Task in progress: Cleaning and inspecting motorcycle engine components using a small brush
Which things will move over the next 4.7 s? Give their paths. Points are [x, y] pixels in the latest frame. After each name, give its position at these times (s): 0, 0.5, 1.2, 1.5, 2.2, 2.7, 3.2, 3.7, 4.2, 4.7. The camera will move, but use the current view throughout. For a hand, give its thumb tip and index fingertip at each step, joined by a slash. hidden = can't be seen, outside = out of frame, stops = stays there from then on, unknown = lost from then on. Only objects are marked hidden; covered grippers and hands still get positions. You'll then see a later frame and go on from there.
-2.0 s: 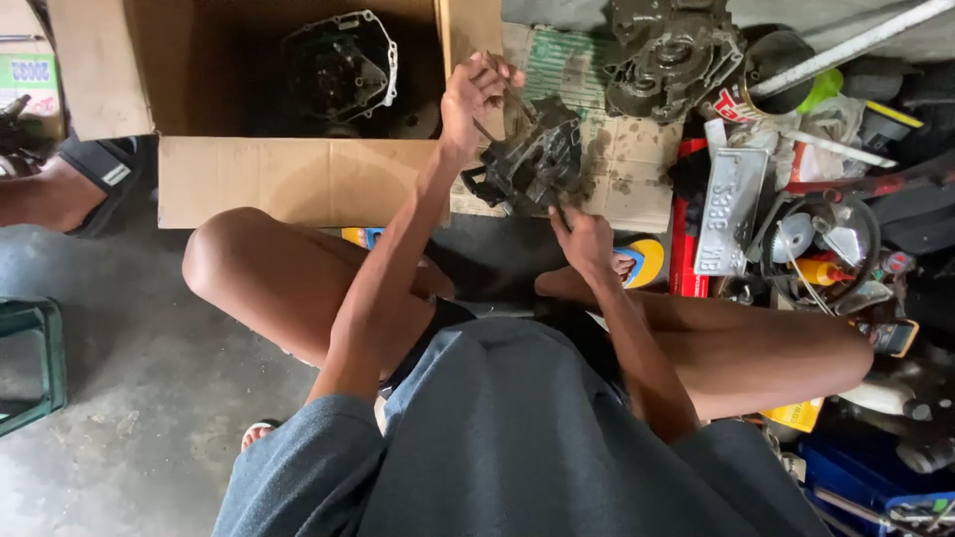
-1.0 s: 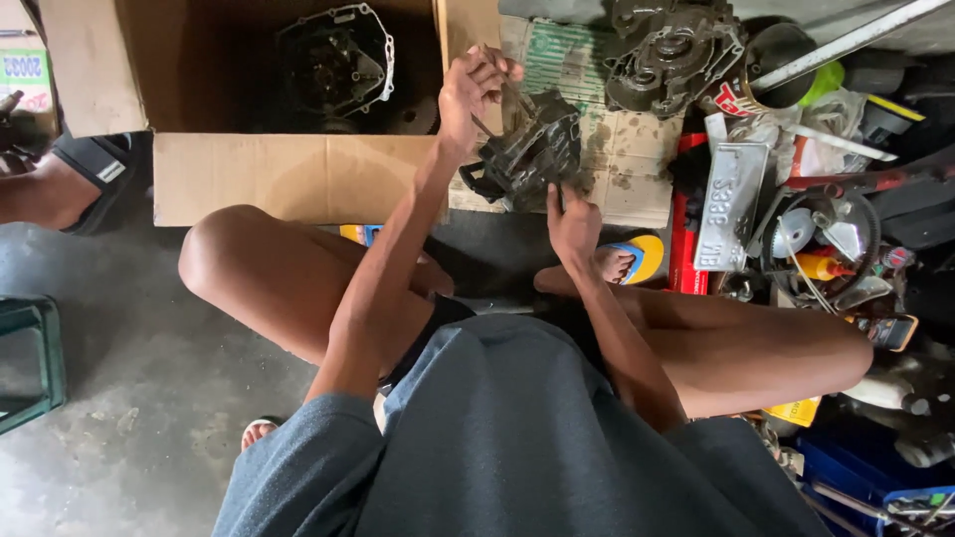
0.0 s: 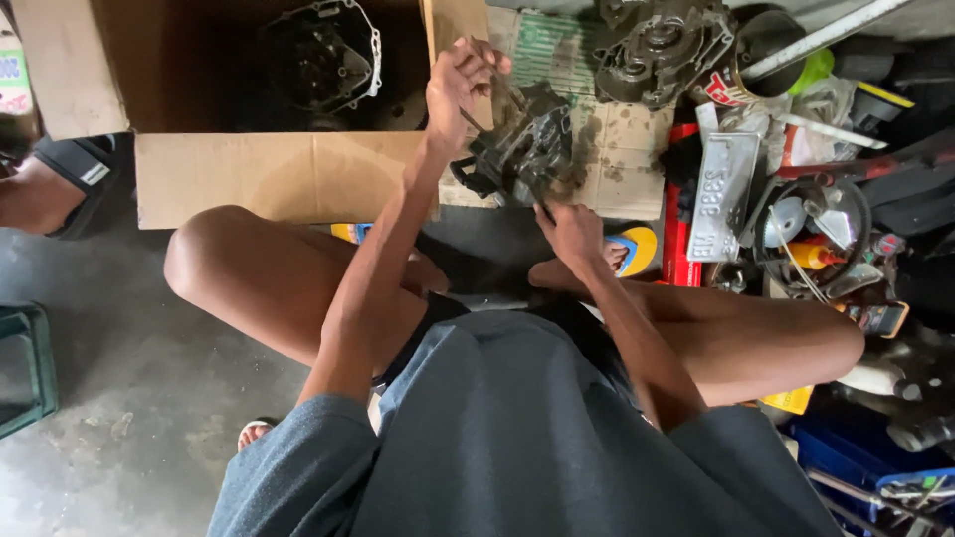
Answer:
small paintbrush: [539, 200] [552, 180] [552, 190] [548, 181] [555, 188] [565, 188] [568, 191] [561, 195] [541, 198] [554, 181]
right hand: [541, 210]/[550, 213] [553, 177]/[559, 181] [552, 196]/[555, 198] [545, 183]/[550, 191] [552, 191]/[562, 205] [560, 188]/[571, 197] [558, 195]/[572, 212] [555, 206]/[567, 208] [542, 212]/[555, 218] [550, 184]/[557, 191]

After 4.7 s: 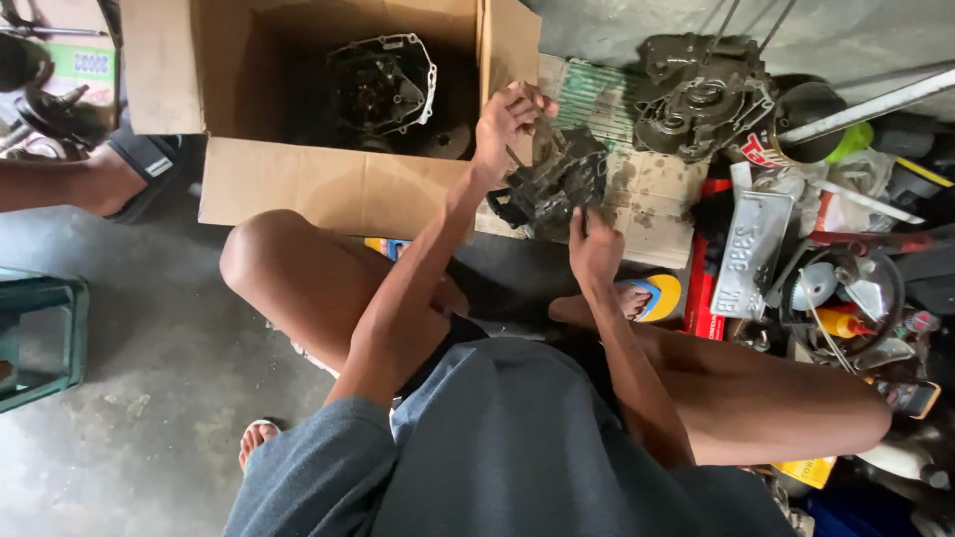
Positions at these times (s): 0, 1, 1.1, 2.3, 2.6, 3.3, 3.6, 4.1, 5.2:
small paintbrush: [582, 210] [565, 241] [577, 240] [560, 246] [570, 231] [562, 253] [592, 240] [553, 248] [582, 244]
right hand: [578, 213]/[584, 220] [563, 253]/[565, 241] [575, 244]/[583, 243] [566, 257]/[568, 252] [563, 234]/[567, 241] [567, 258]/[571, 261] [595, 248]/[598, 249] [559, 260]/[566, 263] [582, 252]/[587, 252]

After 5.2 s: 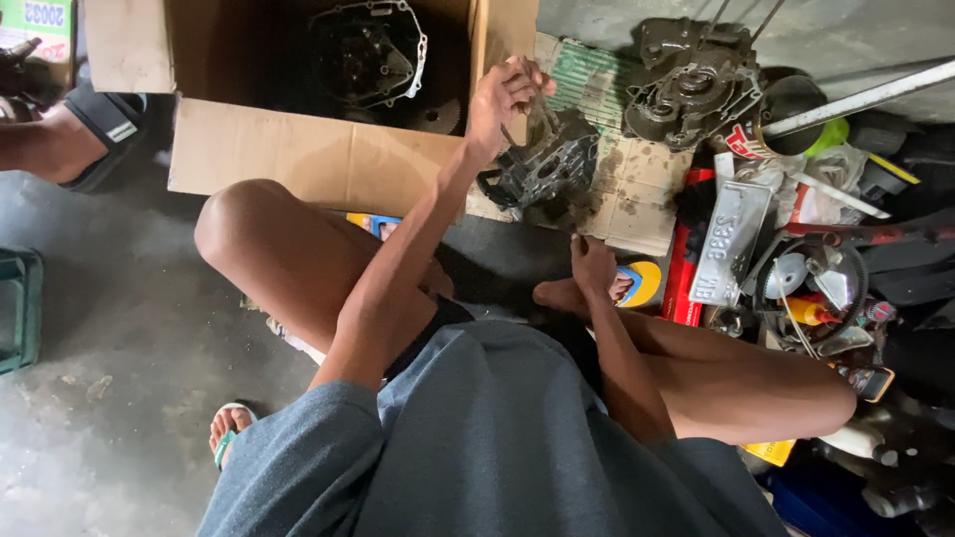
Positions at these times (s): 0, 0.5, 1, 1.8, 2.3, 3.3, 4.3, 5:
small paintbrush: [576, 230] [577, 213] [578, 210] [597, 180] [587, 176] [604, 202] [593, 197] [596, 195]
right hand: [576, 238]/[580, 238] [568, 212]/[571, 205] [570, 210]/[572, 210] [592, 187]/[598, 171] [580, 183]/[585, 163] [616, 196]/[604, 200] [616, 200]/[614, 209] [609, 196]/[584, 197]

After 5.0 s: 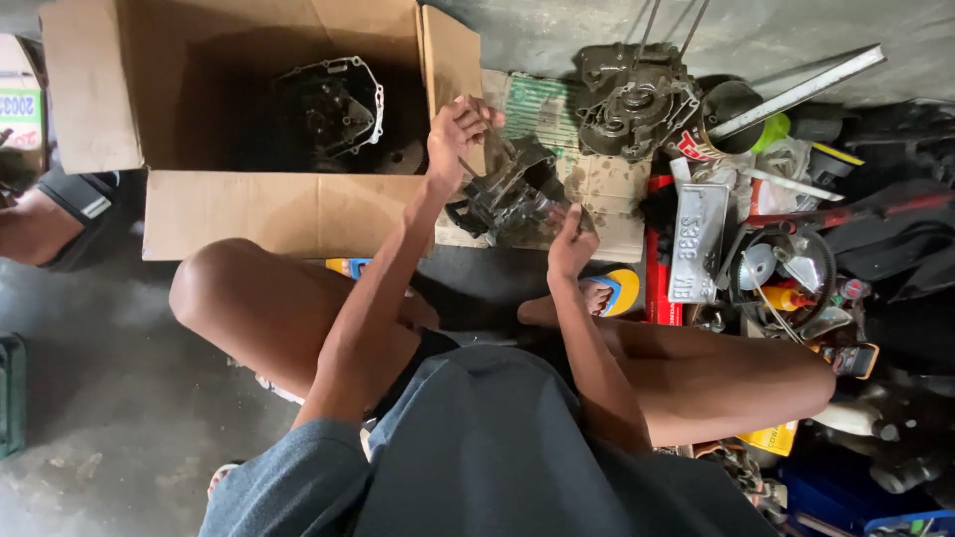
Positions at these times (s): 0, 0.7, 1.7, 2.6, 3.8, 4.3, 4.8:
small paintbrush: [564, 209] [563, 212] [552, 203] [552, 207] [585, 196] [598, 156] [572, 170]
left hand: [457, 103]/[478, 115] [457, 108]/[476, 116] [470, 115]/[487, 124] [506, 128]/[524, 148] [515, 143]/[524, 171] [520, 144]/[523, 181] [521, 141]/[522, 184]
right hand: [576, 208]/[553, 212] [571, 212]/[558, 202] [557, 206]/[551, 196] [555, 204]/[544, 201] [593, 189]/[585, 207] [609, 151]/[599, 163] [572, 149]/[585, 189]

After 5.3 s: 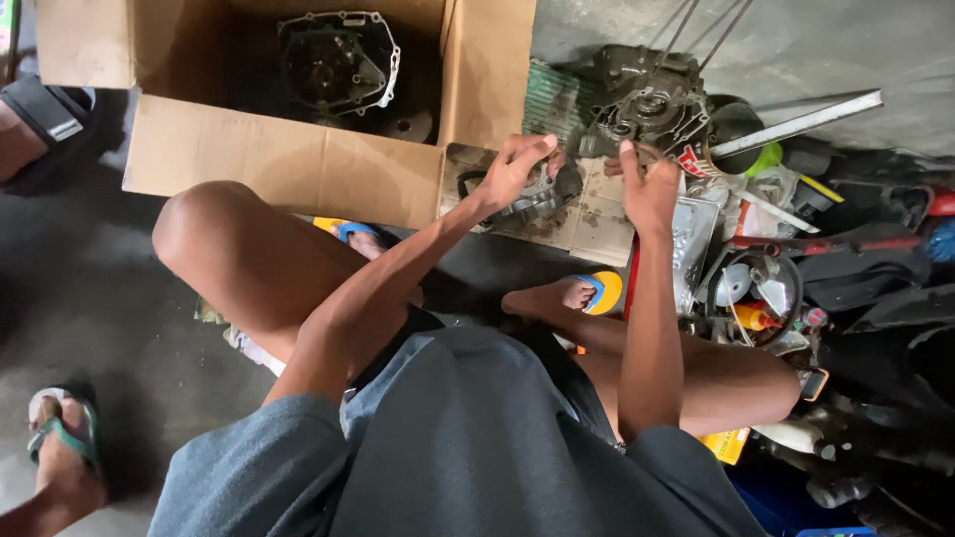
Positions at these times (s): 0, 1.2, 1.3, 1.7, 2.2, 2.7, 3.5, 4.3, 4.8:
small paintbrush: [615, 149] [625, 187] [638, 191] [558, 222] [556, 220] [661, 187] [626, 182] [616, 174] [599, 161]
left hand: [551, 131]/[551, 176] [546, 130]/[548, 173] [546, 132]/[547, 172] [543, 126]/[545, 169] [543, 119]/[543, 156] [542, 127]/[547, 160] [542, 135]/[545, 160] [542, 143]/[543, 170] [543, 153]/[542, 175]
right hand: [621, 145]/[613, 160] [650, 180]/[627, 195] [639, 184]/[634, 204] [551, 233]/[558, 215] [552, 218]/[547, 217] [667, 192]/[659, 197] [641, 179]/[631, 193] [633, 169]/[617, 177] [627, 154]/[608, 168]

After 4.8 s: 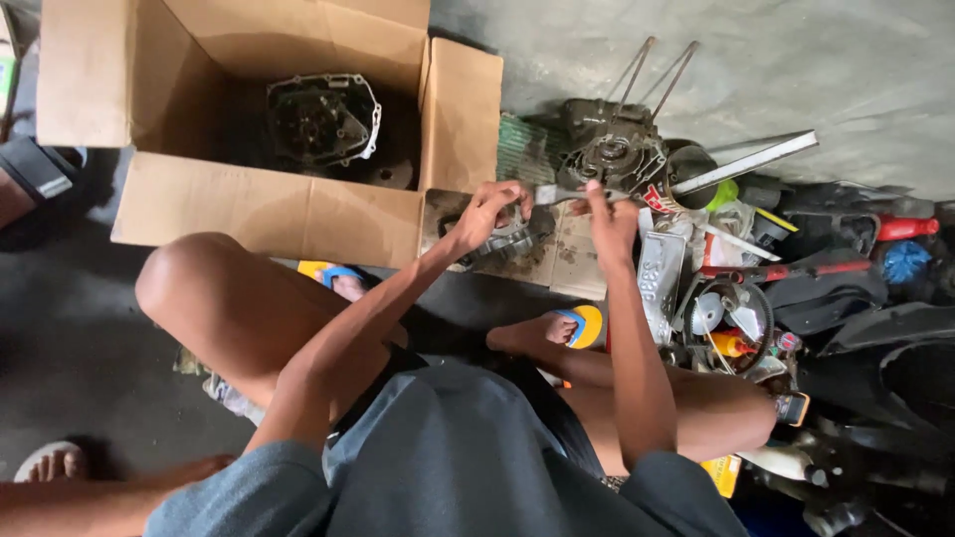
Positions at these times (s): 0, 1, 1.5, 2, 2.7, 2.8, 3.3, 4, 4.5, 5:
greasy crankcase half with long studs: [500, 234] [526, 239] [515, 224] [494, 225] [497, 225] [498, 217] [503, 226] [496, 224] stops
small paintbrush: [571, 194] [586, 210] [599, 208] [594, 221] [608, 232] [611, 228] [561, 247] [565, 233] [570, 197] [576, 203]
left hand: [519, 189]/[520, 209] [561, 215]/[560, 245] [525, 175]/[520, 202] [514, 171]/[514, 200] [494, 155]/[520, 185] [475, 140]/[505, 171] [493, 163]/[510, 181] [497, 169]/[507, 187] [501, 186]/[516, 201] [501, 194]/[517, 207]
right hand: [596, 186]/[580, 200] [616, 207]/[600, 213] [621, 208]/[604, 216] [603, 214]/[596, 233] [617, 223]/[610, 224] [622, 229]/[616, 225] [584, 243]/[572, 258] [571, 237]/[565, 234] [601, 193]/[588, 201] [603, 197]/[589, 215]

